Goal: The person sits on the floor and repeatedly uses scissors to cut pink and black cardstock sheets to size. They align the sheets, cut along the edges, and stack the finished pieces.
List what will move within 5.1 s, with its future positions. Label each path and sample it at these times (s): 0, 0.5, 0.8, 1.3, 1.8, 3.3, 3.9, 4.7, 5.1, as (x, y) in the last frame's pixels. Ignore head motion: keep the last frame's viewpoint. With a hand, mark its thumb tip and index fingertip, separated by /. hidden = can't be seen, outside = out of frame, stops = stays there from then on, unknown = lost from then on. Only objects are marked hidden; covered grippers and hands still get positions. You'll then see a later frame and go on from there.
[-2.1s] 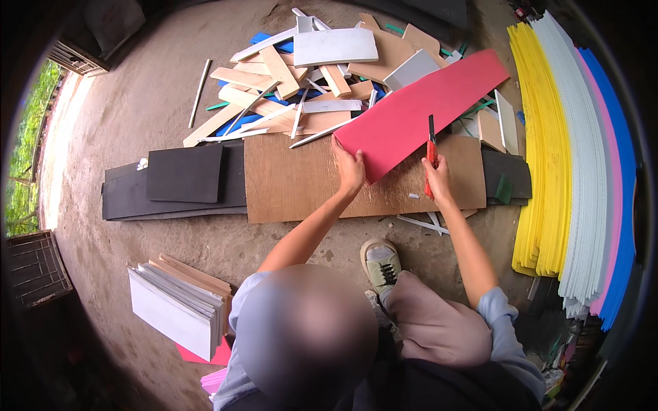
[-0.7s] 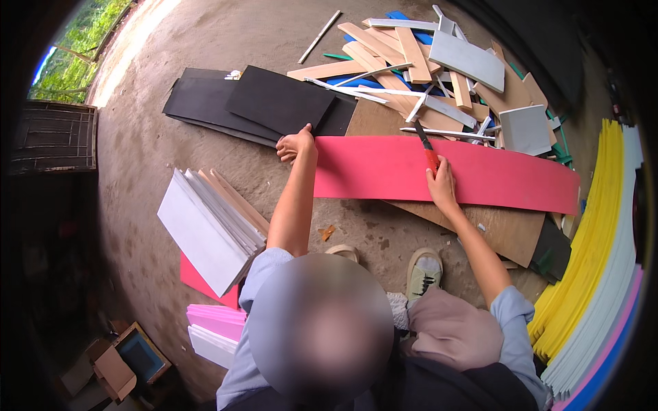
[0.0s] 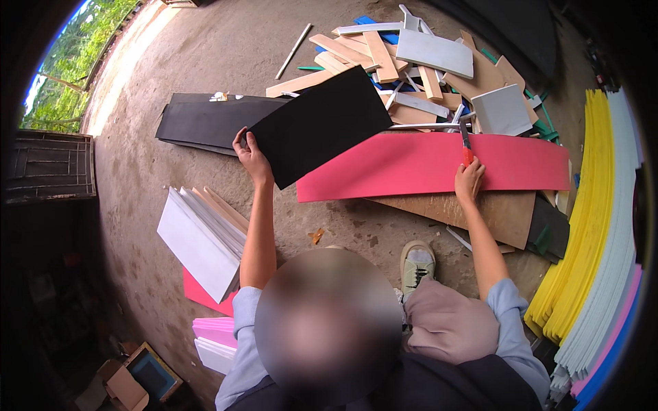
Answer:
long pink foam sheet: (437, 164) (437, 164) (437, 164) (437, 164) (441, 159) (447, 161) (455, 162) stops
black rectangular template sheet: (314, 123) (352, 169) (349, 167) (345, 167) (347, 167) (352, 167) (357, 168) (357, 161) (354, 161)
red utility knife: (468, 154) (469, 167) (469, 167) (469, 167) (469, 167) (469, 167) (469, 164) (420, 158) (411, 159)
left hand: (248, 132)/(245, 128) (292, 162)/(281, 152) (306, 174)/(297, 160) (303, 172)/(297, 156) (302, 185)/(295, 164) (308, 205)/(303, 183) (381, 179)/(371, 144) (401, 174)/(397, 145) (400, 175)/(398, 146)
right hand: (463, 164)/(475, 156) (415, 171)/(423, 156) (411, 172)/(421, 154) (408, 172)/(418, 155) (405, 173)/(417, 154) (408, 172)/(414, 158) (468, 179)/(473, 169) (419, 160)/(425, 159) (407, 161)/(411, 159)

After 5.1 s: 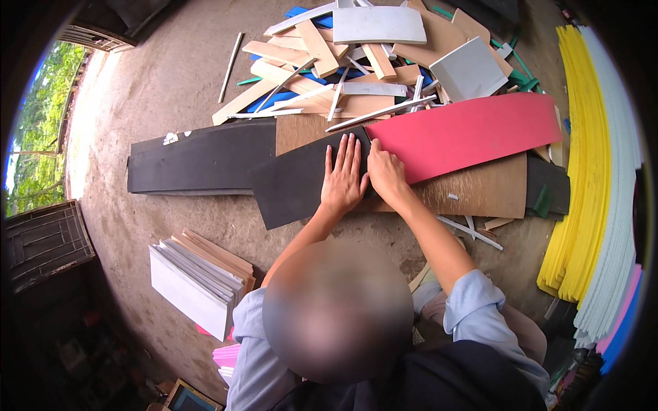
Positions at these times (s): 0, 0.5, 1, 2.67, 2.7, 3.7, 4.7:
long pink foam sheet: (427, 144) (427, 144) (427, 144) (427, 144) (427, 144) (418, 144) (438, 163)
black rectangular template sheet: (311, 177) (315, 178) hidden (314, 182) (312, 182) (225, 136) (225, 136)
red utility knife: (378, 152) (391, 194) (396, 217) (418, 216) (417, 206) (401, 151) (405, 181)
right hand: (373, 156)/(379, 151) (388, 192)/(392, 191) (397, 223)/(401, 220) (408, 205)/(412, 201) (410, 197)/(415, 194) (396, 144)/(400, 145) (399, 187)/(407, 178)

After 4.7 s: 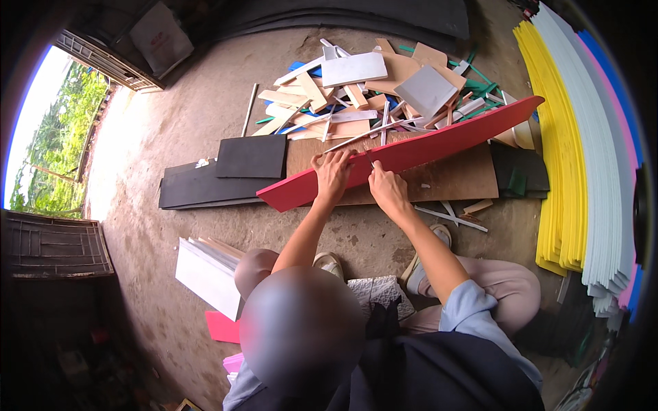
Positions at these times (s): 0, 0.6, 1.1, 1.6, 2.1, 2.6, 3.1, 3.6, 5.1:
long pink foam sheet: (401, 156) (397, 154) (400, 152) (394, 160) (389, 153) (450, 134) (445, 136) (440, 131) (439, 162)
red utility knife: (376, 170) (371, 168) (371, 168) (375, 176) (380, 192) (419, 156) (420, 107) (357, 152) hidden
short pink foam rectangle: hidden hidden hidden hidden hidden (304, 119) (250, 101) (268, 117) (208, 273)
left hand: (353, 165)/(352, 153) (360, 163)/(357, 151) (358, 162)/(356, 154) (356, 167)/(359, 160) (359, 160)/(356, 153) (266, 102)/(254, 102) (256, 135)/(253, 133) (286, 151)/(271, 149) (217, 280)/(202, 281)
right hand: (372, 174)/(378, 168) (371, 174)/(376, 171) (371, 175)/(376, 174) (373, 181)/(373, 181) (377, 197)/(381, 193) (417, 155)/(421, 152) (418, 114)/(424, 100) (352, 155)/(354, 141) (247, 215)/(240, 209)

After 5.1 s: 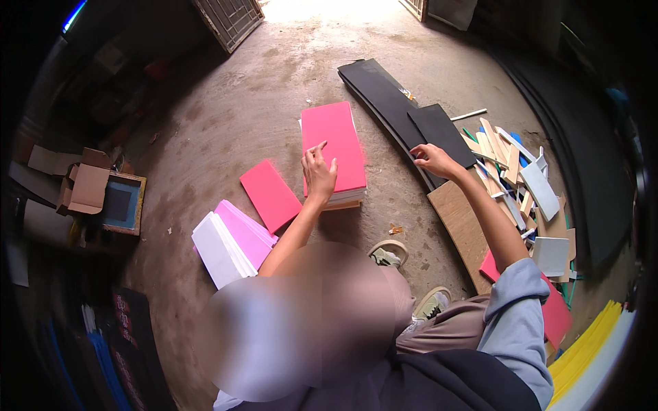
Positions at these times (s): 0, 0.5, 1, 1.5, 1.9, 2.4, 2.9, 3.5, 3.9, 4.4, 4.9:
long pink foam sheet: (535, 296) (537, 272) (538, 267) (541, 278) (526, 239) (501, 225) (503, 232) (519, 246) stops
black rectangular template sheet: (442, 134) (442, 134) (442, 134) (442, 134) (442, 134) (439, 136) (481, 112) (471, 209) (470, 204) (473, 213) (473, 213)
red utility knife: hidden (491, 235) (524, 277) (528, 305) (521, 271) (494, 235) (508, 252) (513, 268) (517, 278) stops
left hand: (334, 160)/(323, 144) (451, 211)/(454, 206) (491, 248)/(500, 230) (496, 262)/(503, 247) (459, 183)/(459, 176) (438, 155)/(411, 153) (458, 118)/(457, 108) (473, 184)/(469, 182) (437, 179)/(437, 169) (446, 191)/(452, 179) (444, 192)/(451, 180)
right hand: (415, 163)/(413, 152) (487, 247)/(499, 239) (516, 280)/(524, 282) (523, 305)/(528, 308) (514, 274)/(521, 274) (488, 244)/(496, 239) (502, 258)/(511, 255) (506, 276)/(516, 273) (489, 248)/(498, 243) (492, 258)/(502, 255) (490, 260)/(501, 258)

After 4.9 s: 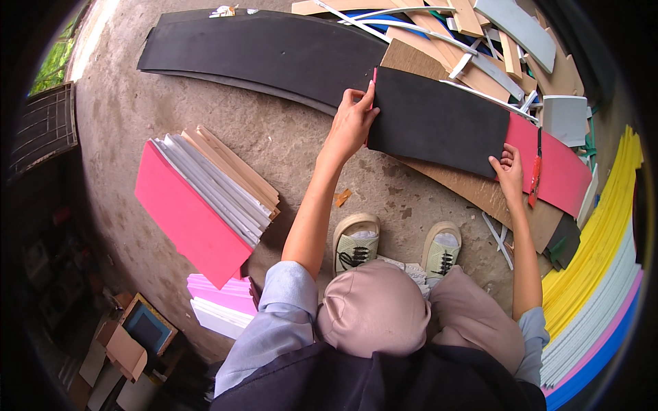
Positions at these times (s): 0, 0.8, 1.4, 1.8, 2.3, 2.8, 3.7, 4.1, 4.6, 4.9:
black rectangular template sheet: (439, 121) (442, 123) (449, 125) (450, 125) (471, 135) (464, 130) (462, 126) (463, 132) stops
red utility knife: (536, 172) (536, 172) (536, 172) (536, 172) (533, 156) (528, 167) (504, 144) (495, 169) (481, 210) (511, 179)
left hand: (375, 110)/(375, 83) (372, 110)/(369, 81) (376, 149)/(382, 98) (373, 151)/(379, 99) (476, 157)/(489, 118) (488, 144)/(490, 114) stops
right hand: (491, 157)/(504, 144) (493, 154)/(500, 142) (486, 151)/(492, 145) (486, 150)/(491, 142) (521, 162)/(538, 152) (522, 151)/(524, 152) (496, 134)/(497, 134) (490, 161)/(489, 162) (477, 205)/(476, 204) (505, 171)/(507, 170)

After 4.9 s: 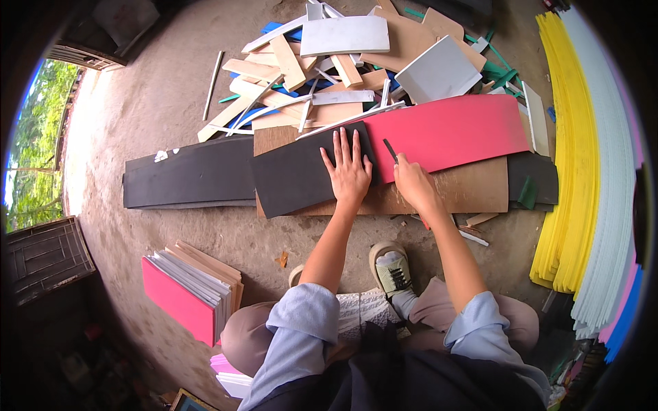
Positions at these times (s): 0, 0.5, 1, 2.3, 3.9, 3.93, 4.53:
long pink foam sheet: (422, 137) (422, 137) (422, 137) (422, 137) (394, 152) (396, 150) (431, 147)
black rectangular template sheet: (313, 170) (308, 163) (309, 170) (229, 147) (228, 151) (228, 151) hidden
red utility knife: (402, 172) (380, 153) (390, 193) (407, 157) (416, 164) (419, 162) (455, 160)
left hand: (365, 157)/(356, 132) (365, 158)/(356, 132) (367, 156)/(357, 132) (278, 146)/(284, 127) (370, 145)/(354, 123) (372, 141)/(356, 121) (410, 141)/(402, 128)
right hand: (396, 168)/(402, 165) (372, 148)/(378, 144) (382, 174)/(387, 175) (399, 147)/(404, 140) (415, 165)/(420, 159) (420, 163)/(424, 157) (452, 160)/(457, 157)

